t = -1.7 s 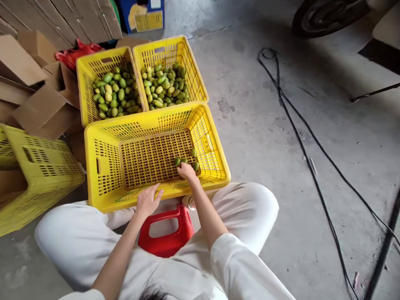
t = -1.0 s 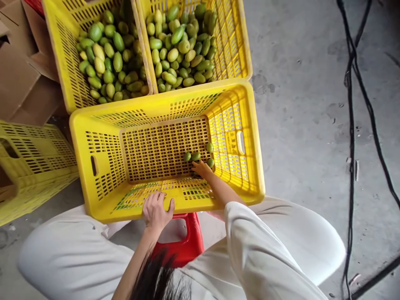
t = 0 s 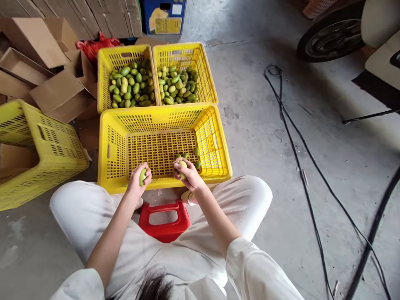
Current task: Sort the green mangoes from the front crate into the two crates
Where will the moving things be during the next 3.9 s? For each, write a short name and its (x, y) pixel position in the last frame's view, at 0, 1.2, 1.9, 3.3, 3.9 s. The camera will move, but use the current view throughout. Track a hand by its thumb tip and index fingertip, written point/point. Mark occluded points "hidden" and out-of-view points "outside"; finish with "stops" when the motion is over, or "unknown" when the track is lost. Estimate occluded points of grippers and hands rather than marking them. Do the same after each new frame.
yellowish green mango: (182, 167) (175, 165) stops
left hand: (148, 163)/(145, 169) (151, 163)/(149, 164) (154, 165)/(151, 166) (152, 163)/(148, 168) (144, 160)/(144, 161)
right hand: (175, 165)/(176, 163) (172, 164)/(170, 155) (173, 161)/(174, 157) (176, 154)/(177, 158) (176, 157)/(171, 153)

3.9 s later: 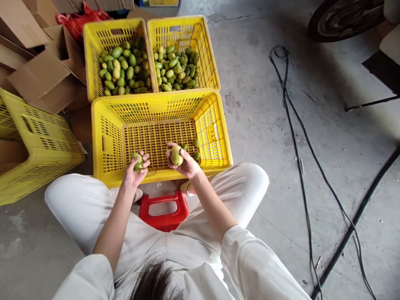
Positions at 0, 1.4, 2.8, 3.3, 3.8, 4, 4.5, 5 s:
light green mango: (138, 163) (141, 156) (143, 160) (147, 157) (150, 164) (152, 161) (149, 161) (150, 157)
yellowish green mango: (176, 155) (176, 147) (183, 148) (172, 150) (174, 157) (172, 148) (176, 157) (172, 149)
left hand: (142, 153)/(141, 154) (136, 150)/(138, 148) (142, 155)/(142, 153) (140, 154)/(144, 149) (152, 159)/(147, 156) (147, 157)/(148, 152) (149, 155)/(152, 154) (148, 154)/(148, 147)
right hand: (176, 149)/(170, 146) (179, 147)/(178, 138) (183, 142)/(181, 138) (177, 144)/(171, 138) (175, 143)/(171, 145) (175, 147)/(173, 137) (171, 144)/(171, 151) (172, 147)/(171, 141)

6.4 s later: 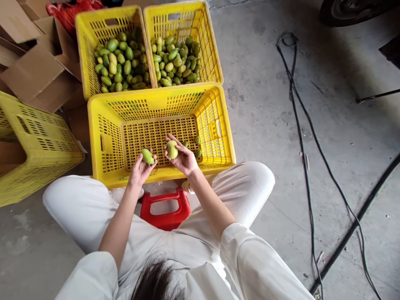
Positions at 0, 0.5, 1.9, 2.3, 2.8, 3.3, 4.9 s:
light green mango: (148, 156) (147, 159) (141, 161) (148, 158) (143, 163) (156, 162) (137, 158)
left hand: (144, 152)/(146, 150) (144, 151)/(149, 152) (139, 152)/(143, 156) (150, 156)/(146, 151) (142, 158)/(145, 158) (154, 159)/(153, 156) (136, 147)/(141, 150)
right hand: (174, 146)/(171, 135) (168, 147)/(163, 148) (173, 140)/(169, 143) (167, 151)/(169, 141) (171, 145)/(170, 146) (173, 139)/(171, 145) (170, 139)/(162, 150)

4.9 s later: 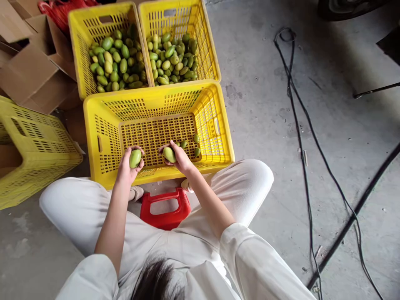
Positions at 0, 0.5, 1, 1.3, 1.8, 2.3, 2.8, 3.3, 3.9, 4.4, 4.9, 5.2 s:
light green mango: (135, 158) (148, 162) (143, 162) (142, 157) (144, 157) (145, 158) (142, 162) (142, 158) (144, 157) (143, 161) (136, 158) (140, 160)
yellowish green mango: (169, 154) (169, 155) (166, 153) (182, 149) (163, 151) (166, 155) (170, 159) (169, 149) (166, 147) (168, 156) (173, 151) (168, 152)
left hand: (133, 148)/(139, 151) (148, 154)/(149, 154) (149, 155)/(145, 155) (139, 151)/(142, 148) (145, 152)/(144, 149) (144, 152)/(146, 151) (145, 151)/(143, 153) (141, 152)/(141, 150) (142, 151)/(142, 150) (144, 151)/(148, 155) (142, 154)/(140, 152) (143, 152)/(145, 154)
right hand: (168, 139)/(160, 150) (165, 147)/(166, 149) (166, 144)/(163, 145) (178, 139)/(177, 134) (165, 147)/(164, 143) (166, 145)/(161, 147) (161, 147)/(163, 150) (165, 147)/(167, 140) (170, 145)/(167, 136) (168, 145)/(161, 149) (169, 147)/(167, 142) (168, 141)/(162, 146)

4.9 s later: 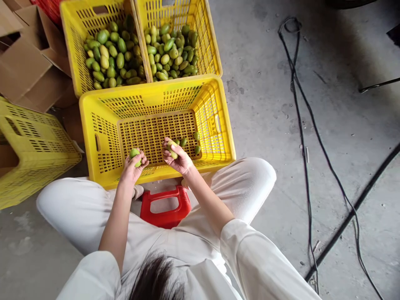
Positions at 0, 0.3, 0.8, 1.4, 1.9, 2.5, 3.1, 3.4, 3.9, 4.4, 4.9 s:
light green mango: (136, 157) (140, 158) (142, 159) (148, 162) (142, 149) (127, 104) (106, 40) stops
yellowish green mango: (173, 150) (167, 152) (169, 156) (146, 8) hidden hidden hidden hidden hidden hidden hidden
small green mango: (177, 142) (177, 142) (177, 142) (177, 142) (177, 142) (177, 142) (172, 142) (154, 139) (135, 156) (137, 163) (131, 158)
small green mango: (184, 142) (184, 142) (184, 142) (184, 142) (184, 142) (184, 142) (176, 145) (169, 147) (148, 155) (173, 158) (172, 163)
left hand: (141, 154)/(139, 152) (142, 152)/(144, 153) (150, 156)/(146, 156) (147, 155)/(147, 159) (134, 144)/(137, 143) (154, 165)/(152, 166) (151, 169)/(151, 169) (154, 165)/(151, 160) (140, 158)/(140, 154) (137, 150)/(145, 159) (139, 155)/(138, 152)
right hand: (168, 146)/(166, 140) (168, 139)/(162, 145) (168, 144)/(166, 150) (209, 92)/(187, 82) (170, 156)/(171, 150) (171, 160)/(173, 159) (169, 147)/(175, 142) (150, 147)/(152, 141) (145, 165)/(145, 151) (178, 144)/(170, 152) (168, 150)/(168, 152)

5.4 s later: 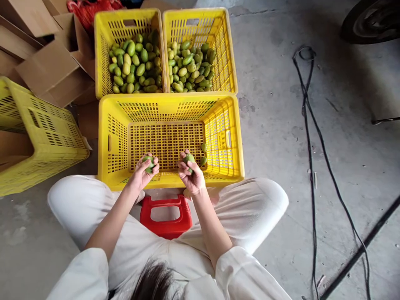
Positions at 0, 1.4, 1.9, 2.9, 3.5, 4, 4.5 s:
small green mango: (148, 164) (150, 168) (150, 165) (156, 161) (152, 161) (151, 163) (154, 157)
small green mango: (189, 163) (180, 171) (184, 161) (178, 165) (181, 166) (182, 170) (178, 160)
left hand: (152, 159)/(150, 158) (155, 156)/(156, 160) (153, 160)/(153, 158) (153, 157)/(157, 151) (149, 158)/(154, 153) (155, 160)/(155, 157) (151, 154)/(154, 152)
right hand: (187, 163)/(187, 154) (177, 160)/(177, 162) (186, 160)/(185, 153) (183, 155)/(175, 155) (183, 155)/(177, 159) (179, 162)/(181, 161) (183, 159)/(180, 150)

